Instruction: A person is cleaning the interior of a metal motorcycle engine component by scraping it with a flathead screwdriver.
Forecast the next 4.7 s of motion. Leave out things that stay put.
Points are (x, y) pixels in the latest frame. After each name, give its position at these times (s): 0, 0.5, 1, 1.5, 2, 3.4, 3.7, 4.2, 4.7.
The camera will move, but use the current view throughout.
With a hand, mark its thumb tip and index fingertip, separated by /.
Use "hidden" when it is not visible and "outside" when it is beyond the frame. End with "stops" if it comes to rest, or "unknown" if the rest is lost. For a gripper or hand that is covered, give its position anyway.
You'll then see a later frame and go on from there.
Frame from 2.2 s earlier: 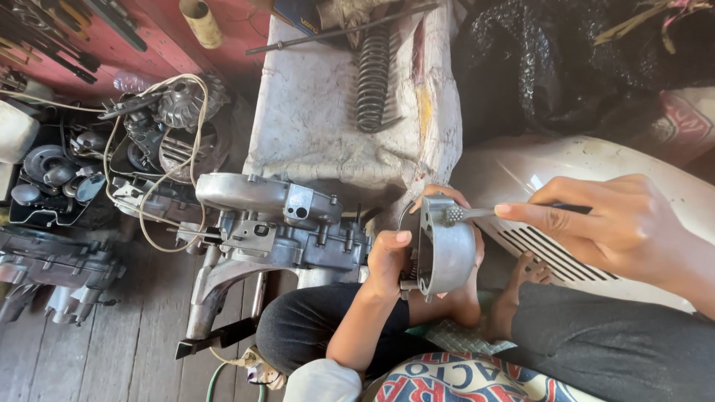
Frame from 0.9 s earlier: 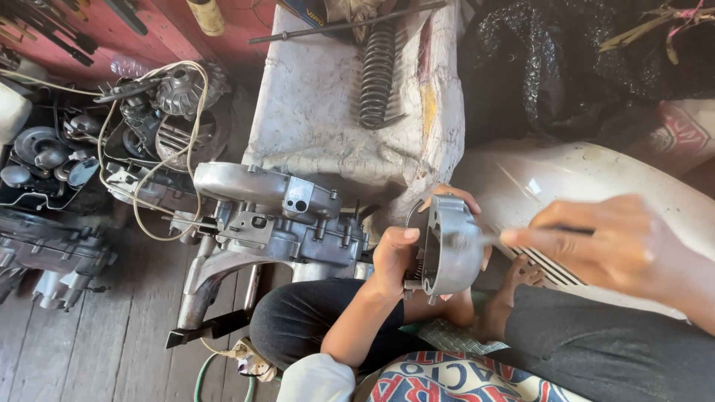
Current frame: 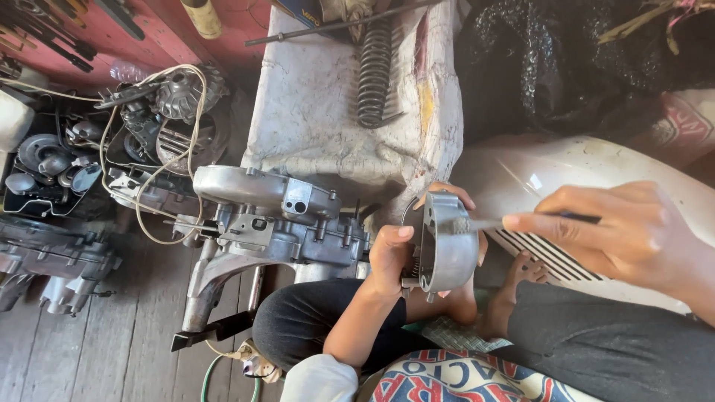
gray toothbrush with dark handle: (512, 222) (500, 263) (501, 262) (512, 225) (497, 269) (497, 271) (512, 250) (502, 269) (497, 274)
right hand: (554, 235)/(513, 221) (536, 260)/(493, 264) (532, 262)/(489, 263) (554, 232)/(503, 221) (532, 264)/(487, 271) (534, 267)/(491, 262) (545, 257)/(501, 247) (540, 271)/(495, 270) (535, 272)/(491, 278)

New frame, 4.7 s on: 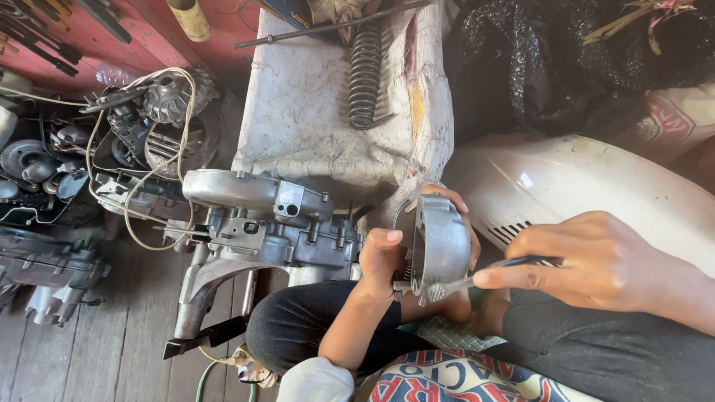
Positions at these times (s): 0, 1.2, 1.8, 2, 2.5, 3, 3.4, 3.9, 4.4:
gray toothbrush with dark handle: (489, 272) (486, 247) (492, 208) (482, 251) (476, 262) (487, 251) (493, 237) (482, 265) (488, 233)
left hand: (394, 238)/(460, 210) (394, 227)/(456, 201) (392, 221)/(452, 199) (390, 227)/(456, 200) (387, 227)/(451, 200) stops
right hand: (527, 269)/(483, 276) (523, 247)/(482, 245) (531, 227)/(488, 205) (507, 255)/(471, 254) (511, 262)/(467, 262) (509, 257)/(477, 251) (515, 246)/(485, 235) (513, 261)/(474, 266) (512, 241)/(480, 229)

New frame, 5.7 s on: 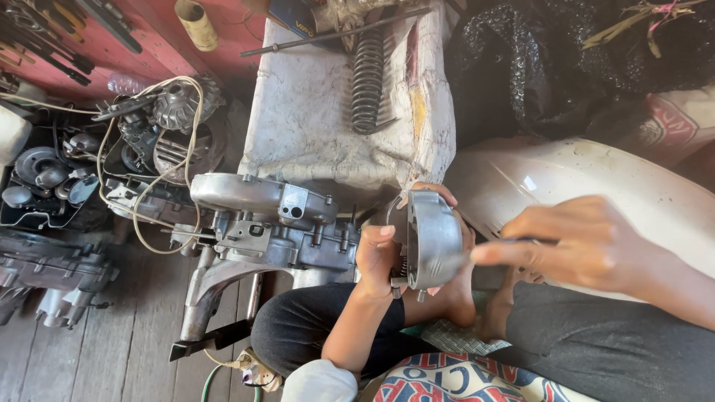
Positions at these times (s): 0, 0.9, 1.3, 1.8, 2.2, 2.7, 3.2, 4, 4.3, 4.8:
gray toothbrush with dark handle: (486, 251) (480, 263) (489, 248) (480, 269) (484, 238) (475, 265) (494, 241) (461, 275) (478, 269) (504, 240)
left hand: (385, 230)/(449, 201) (388, 235)/(451, 204) (388, 229)/(448, 201) (391, 231)/(452, 206) (386, 229)/(449, 201) (390, 231)/(450, 204) (391, 234)/(451, 210) (389, 225)/(448, 203) (382, 228)/(447, 201) (397, 250)/(456, 213)
right hand: (509, 259)/(476, 253) (506, 270)/(474, 267) (520, 247)/(481, 248) (506, 267)/(473, 271) (510, 256)/(474, 237) (510, 270)/(467, 265) (518, 254)/(486, 243) (505, 275)/(453, 277) (485, 266)/(464, 246) (506, 244)/(505, 229)

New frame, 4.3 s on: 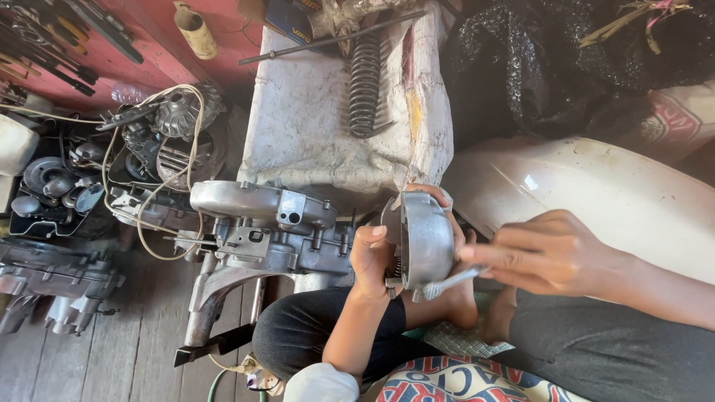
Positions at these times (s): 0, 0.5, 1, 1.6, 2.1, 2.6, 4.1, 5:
silver metal engine cover: (426, 241) (437, 252) (434, 248) (446, 267) (431, 251) (441, 264) (435, 249) (429, 248)
gray toothbrush with dark handle: (478, 270) (504, 240) (490, 257) (505, 230) (485, 255) (503, 231) (477, 268) (481, 262)
left hand: (380, 231)/(445, 203) (394, 253)/(454, 215) (391, 243)/(448, 212) (408, 265)/(466, 230) (386, 247)/(446, 217) (401, 258)/(463, 228) (395, 253)/(459, 205) (406, 266)/(441, 207)
right hand: (485, 267)/(463, 248) (506, 245)/(505, 229) (490, 264)/(504, 245) (502, 243)/(510, 226) (481, 267)/(500, 246) (499, 248)/(507, 233) (474, 273)/(452, 245) (482, 268)/(480, 272)

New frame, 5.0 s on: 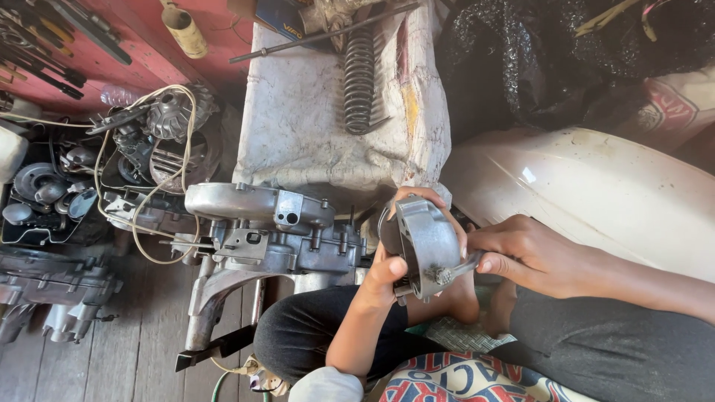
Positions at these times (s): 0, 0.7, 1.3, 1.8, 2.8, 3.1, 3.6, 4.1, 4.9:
silver metal engine cover: (425, 246) (407, 236) (405, 237) (411, 242) (428, 248) (424, 246) (414, 240) (406, 234) (405, 234)
gray toothbrush with dark handle: (478, 258) (480, 253) (482, 254) (482, 277) (491, 293) (490, 288) (486, 266) (482, 251) (487, 238)
left hand: (401, 265)/(436, 204) (428, 267)/(409, 195) (443, 269)/(407, 195) (444, 282)/(416, 201) (456, 296)/(435, 205) (452, 290)/(428, 199) (444, 277)/(413, 195) (441, 264)/(403, 192) (455, 255)/(394, 197)
right hand: (480, 264)/(478, 268) (480, 252)/(468, 258) (481, 253)/(468, 260) (486, 270)/(521, 302) (495, 286)/(531, 301) (494, 279)/(529, 298) (487, 263)/(512, 294) (483, 253)/(515, 276) (491, 226)/(457, 232)

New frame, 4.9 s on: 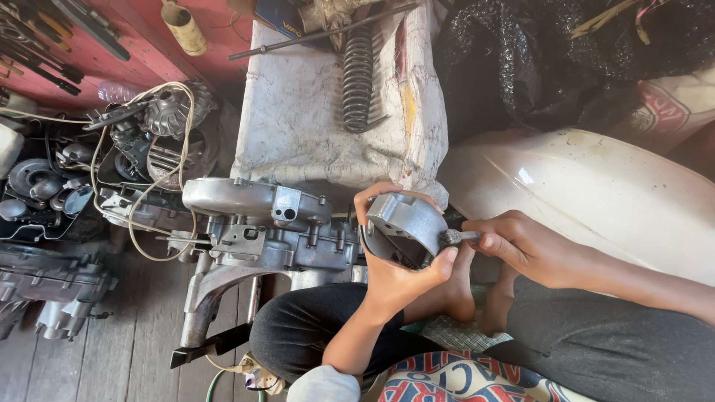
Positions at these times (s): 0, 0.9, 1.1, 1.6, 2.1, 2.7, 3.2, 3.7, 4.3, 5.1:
silver metal engine cover: (406, 230) (423, 251) (430, 255) (452, 259) (447, 247) (440, 245) (432, 238) (403, 226) (385, 229) (390, 237)
gray toothbrush with dark handle: (486, 236) (491, 238) (493, 240) (497, 236) (487, 229) (485, 228) (483, 230) (480, 237) (464, 259) (467, 258)
left hand: (456, 251)/(395, 193) (465, 276)/(412, 206) (474, 281)/(423, 210) (491, 285)/(448, 213) (482, 276)/(444, 206) (477, 274)/(441, 203) (466, 266)/(432, 195) (448, 249)/(397, 192) (416, 244)/(364, 188) (399, 245)/(375, 192)
right hand: (491, 223)/(457, 230) (483, 247)/(455, 249) (498, 248)/(461, 260) (502, 244)/(445, 236) (488, 237)/(495, 263) (484, 236)/(497, 265) (482, 238)/(494, 261) (478, 246)/(476, 256) (462, 265)/(447, 251) (466, 264)/(444, 247)

